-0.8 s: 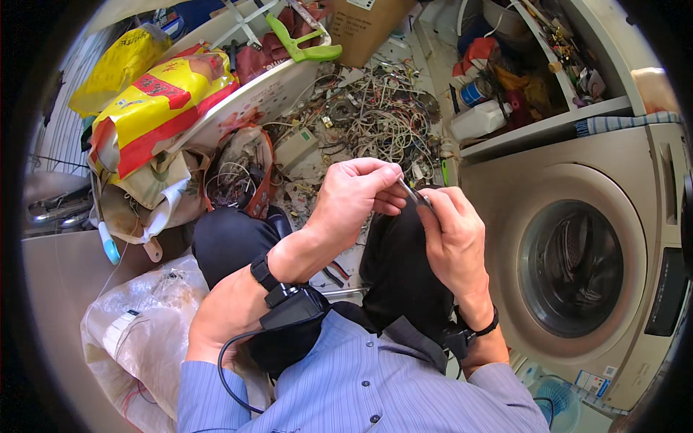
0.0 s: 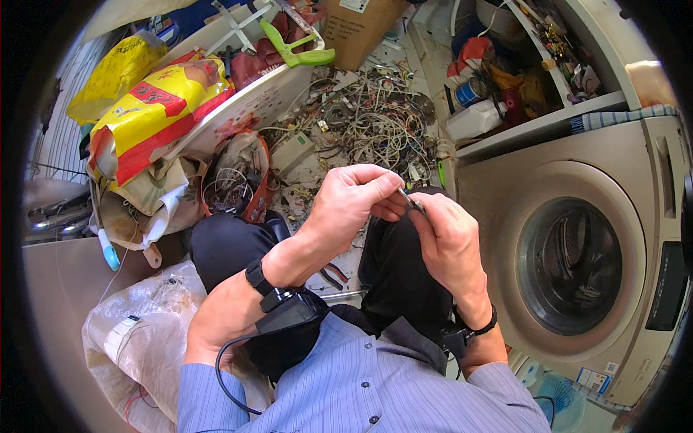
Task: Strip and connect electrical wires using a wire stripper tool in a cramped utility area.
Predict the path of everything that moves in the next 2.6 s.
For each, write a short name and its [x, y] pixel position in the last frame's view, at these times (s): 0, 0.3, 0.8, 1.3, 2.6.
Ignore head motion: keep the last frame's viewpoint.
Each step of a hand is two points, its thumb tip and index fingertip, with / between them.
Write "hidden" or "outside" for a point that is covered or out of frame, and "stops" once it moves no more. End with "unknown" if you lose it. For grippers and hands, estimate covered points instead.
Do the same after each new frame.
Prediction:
right hand: [415, 213]/[415, 201] [413, 217]/[414, 209] [414, 218]/[417, 217] [415, 219]/[421, 220] [415, 223]/[429, 223]

